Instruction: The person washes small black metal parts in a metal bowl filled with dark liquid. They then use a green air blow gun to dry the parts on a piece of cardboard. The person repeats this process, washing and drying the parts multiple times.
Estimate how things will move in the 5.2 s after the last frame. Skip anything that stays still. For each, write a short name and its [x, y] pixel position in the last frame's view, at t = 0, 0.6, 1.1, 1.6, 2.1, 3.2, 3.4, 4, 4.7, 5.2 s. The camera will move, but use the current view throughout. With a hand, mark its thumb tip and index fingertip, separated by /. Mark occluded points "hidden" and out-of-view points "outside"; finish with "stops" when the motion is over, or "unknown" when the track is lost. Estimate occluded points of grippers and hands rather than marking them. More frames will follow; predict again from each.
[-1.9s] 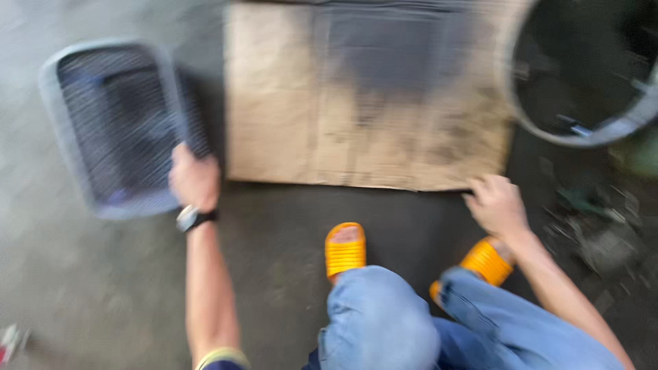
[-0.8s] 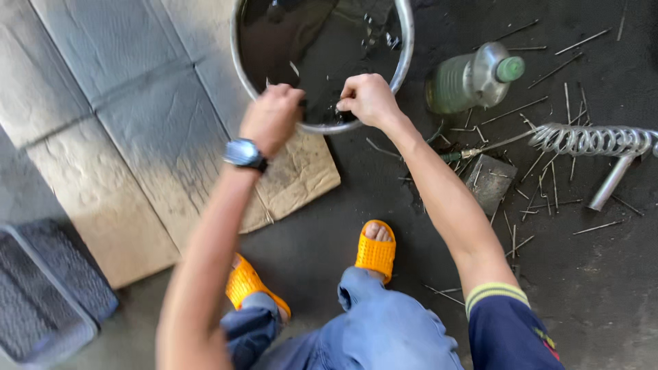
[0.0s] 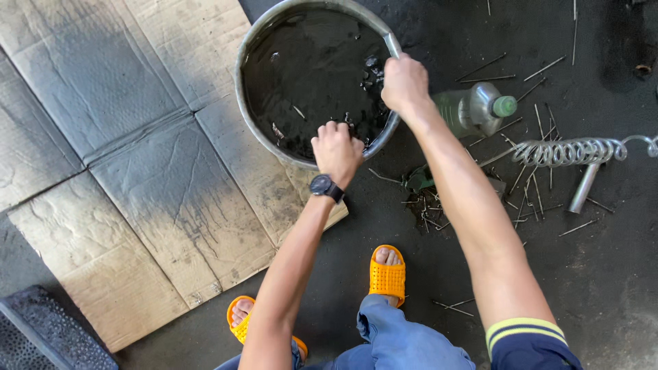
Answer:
bunch of small black metal parts: [347, 125] [310, 124] [303, 120] [300, 126] [298, 131] [309, 124] [313, 121] [312, 107] [290, 116] [330, 120]
left hand: [351, 141]/[343, 139] [318, 117]/[316, 116] [315, 114]/[310, 109] [312, 120]/[307, 114] [310, 125]/[305, 117] [323, 121]/[322, 114] [333, 124]/[326, 114] [317, 105]/[318, 87] [296, 115]/[293, 103] [331, 119]/[329, 107]
right hand: [396, 82]/[394, 74] [359, 96]/[361, 92] [361, 84]/[362, 77] [350, 89]/[361, 82] [385, 80]/[387, 75] [377, 116]/[374, 112] [367, 105]/[368, 104] [341, 59]/[340, 70] [361, 100]/[358, 94] [346, 91]/[340, 96]

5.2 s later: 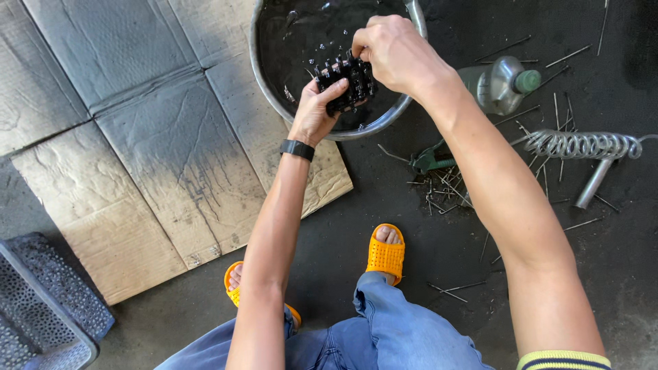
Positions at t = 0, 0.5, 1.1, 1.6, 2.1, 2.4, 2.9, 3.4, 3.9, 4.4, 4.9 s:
bunch of small black metal parts: [344, 82] [344, 79] [317, 66] [338, 87] [338, 96] [331, 83] [331, 82] [338, 87] [336, 74] [353, 89] [339, 87]
left hand: [346, 82]/[345, 69] [325, 61]/[340, 55] [278, 47]/[325, 37] [313, 67]/[343, 62] [341, 79]/[347, 73] [320, 75]/[338, 61] [300, 72]/[320, 61] [284, 75]/[335, 68] [277, 72]/[343, 57] [357, 74]/[361, 74] [341, 64]/[324, 60]
right hand: [365, 51]/[358, 56] [342, 85]/[346, 64] [360, 13]/[369, 5] [377, 18]/outside [299, 26]/[291, 23] [343, 26]/[355, 28] [353, 69]/[354, 51] [340, 90]/[361, 58] [322, 105]/[358, 50] [355, 90]/[349, 66] [341, 110]/[354, 61]

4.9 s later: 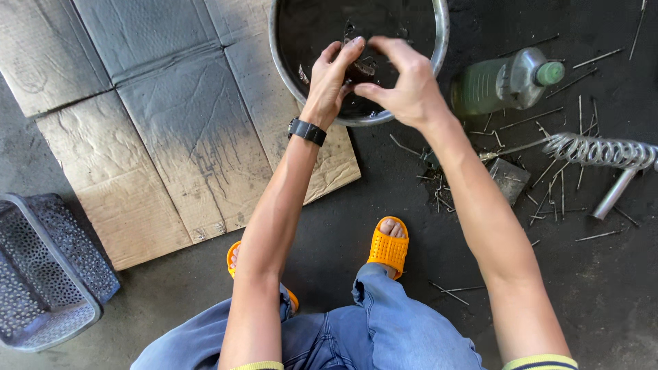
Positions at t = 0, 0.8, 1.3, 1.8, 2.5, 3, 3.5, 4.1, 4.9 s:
bunch of small black metal parts: [355, 68] [342, 23] [356, 5] [353, 17] [348, 33] [287, 36] [176, 94] [189, 96] [212, 103]
green air blow gun: [432, 160] [432, 160] [432, 160] [439, 207] [309, 187] [303, 185] [265, 152] [260, 153] [254, 136]
left hand: [358, 42]/[342, 41] [363, 43]/[339, 2] [373, 50]/outside unknown
right hand: [355, 90]/[372, 39] [380, 96]/[377, 70] [465, 155]/[468, 154] [452, 213]/[455, 204] [316, 198]/[320, 193] [316, 203]/[315, 192] [268, 171]/[276, 176] [268, 169]/[277, 173] [258, 156]/[271, 164]

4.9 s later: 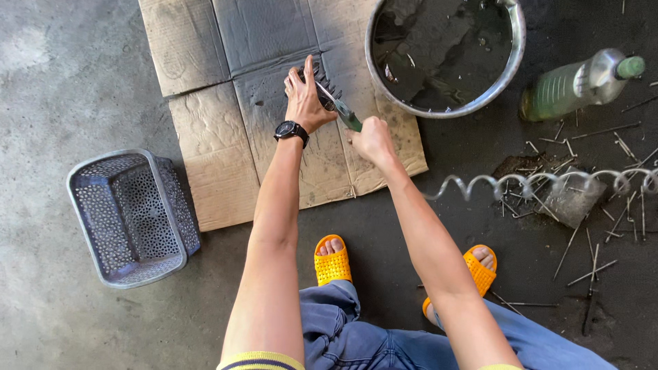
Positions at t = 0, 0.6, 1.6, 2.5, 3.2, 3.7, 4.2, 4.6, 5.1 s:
bunch of small black metal parts: [317, 88] [320, 86] [308, 77] [319, 79] [320, 76] [311, 85] [311, 86] [315, 79] [311, 90]
green air blow gun: [347, 116] [365, 116] [367, 144] [361, 124] [357, 128] [368, 140] [375, 133] [373, 138] [385, 124]
left hand: [337, 114]/[307, 56] [335, 110]/[308, 52] [326, 79]/[286, 66] [329, 70]/[291, 80] [330, 68]/[294, 75] [319, 73]/[296, 83] [317, 62]/[313, 80] [324, 67]/[309, 73] [323, 91]/[303, 69]
right hand: [349, 132]/[358, 141] [359, 138]/[364, 141] [367, 156]/[377, 161] [357, 140]/[367, 148] [356, 144]/[364, 150] [370, 145]/[380, 144] [369, 146]/[380, 151] [373, 148]/[386, 153] [379, 139]/[385, 136]

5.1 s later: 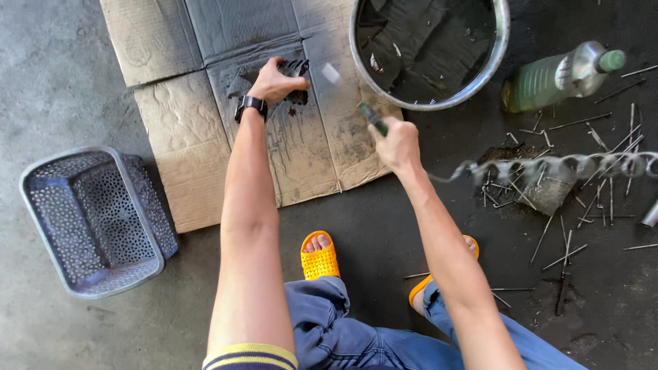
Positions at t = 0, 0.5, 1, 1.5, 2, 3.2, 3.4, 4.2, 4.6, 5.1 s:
bunch of small black metal parts: [294, 81] [297, 83] [301, 77] [303, 70] [298, 64] [299, 56] [303, 63] [273, 50] [375, 11] [441, 36]
green air blow gun: [372, 118] [364, 113] [355, 112] [355, 121] [355, 134] [361, 118] [357, 107] [364, 165] [461, 185] [461, 185]
plastic bottle with green cap: [558, 77] [558, 77] [558, 77] [558, 77] [558, 77] [558, 77] [558, 77] [558, 77] [558, 77] [546, 52]
left hand: [307, 83]/[284, 58] [310, 85]/[295, 62] [309, 77]/[307, 54] [308, 68]/[304, 50] [301, 56]/[300, 64] [311, 90]/[287, 26] [313, 101]/[296, 29] [291, 79]/[253, 24] [381, 53]/outside [448, 69]/[427, 3]
right hand: [366, 134]/[372, 130] [363, 129]/[371, 134] [356, 126]/[364, 137] [359, 130]/[368, 141] [355, 142]/[365, 149] [365, 130]/[372, 136] [361, 123]/[371, 133] [385, 177]/[381, 162] [553, 129]/[574, 126] [541, 73]/[574, 41]

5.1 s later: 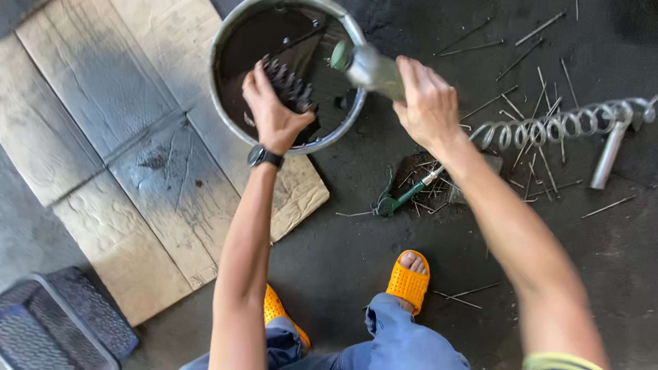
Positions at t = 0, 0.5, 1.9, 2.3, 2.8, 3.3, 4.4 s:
plastic bottle with green cap: [386, 75] [429, 77] [431, 80] [445, 91] [451, 101] [454, 94] [455, 98]
left hand: [312, 112]/[257, 64] [321, 114]/[271, 61] [322, 112]/[271, 60] [321, 111]/[269, 61] [313, 107]/[263, 65] [311, 105]/[261, 65] [286, 100]/[271, 70]
right hand: [395, 92]/[404, 58] [411, 85]/[400, 43] [403, 89]/[400, 52] [422, 99]/[414, 63] [430, 104]/[423, 73] [430, 98]/[431, 68] [431, 101]/[430, 74]

